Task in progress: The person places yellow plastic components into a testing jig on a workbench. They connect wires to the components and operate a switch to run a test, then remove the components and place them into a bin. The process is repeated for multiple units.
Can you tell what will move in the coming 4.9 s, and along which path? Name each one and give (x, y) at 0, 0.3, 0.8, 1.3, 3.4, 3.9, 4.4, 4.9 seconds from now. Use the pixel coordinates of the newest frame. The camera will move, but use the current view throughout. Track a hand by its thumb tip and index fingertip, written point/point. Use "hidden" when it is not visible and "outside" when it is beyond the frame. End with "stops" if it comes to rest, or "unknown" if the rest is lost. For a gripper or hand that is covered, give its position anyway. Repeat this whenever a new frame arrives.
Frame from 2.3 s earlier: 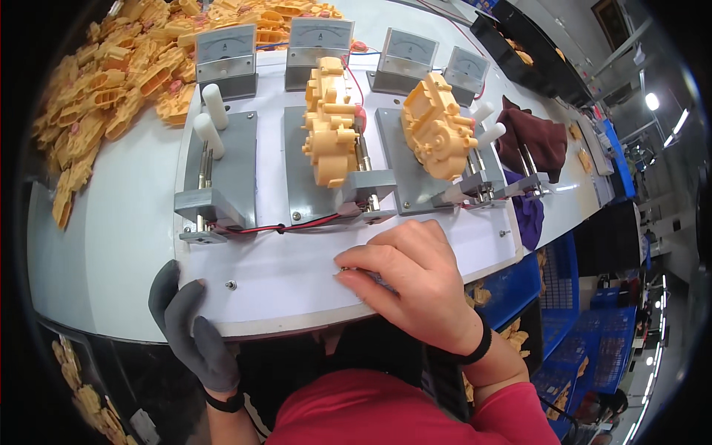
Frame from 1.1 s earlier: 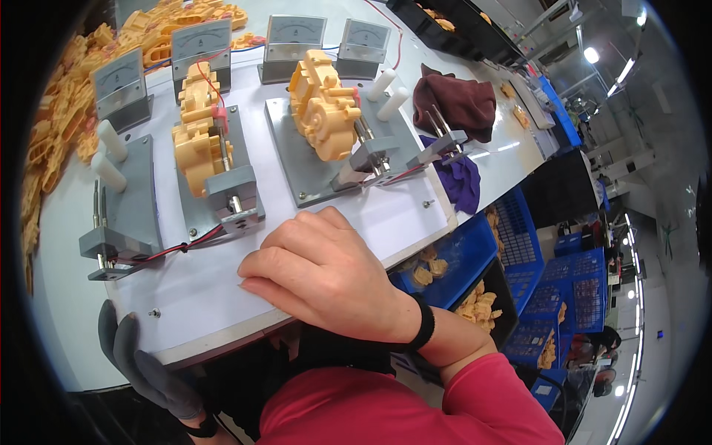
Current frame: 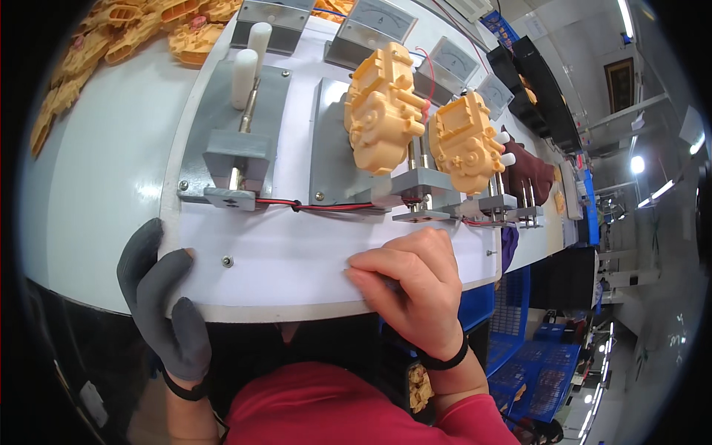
left hand: (185, 299)/(175, 252) (186, 299)/(177, 253) (186, 300)/(180, 253) (187, 298)/(183, 252) (188, 300)/(182, 254) (194, 298)/(186, 252) (204, 296)/(196, 252) (205, 296)/(195, 252)

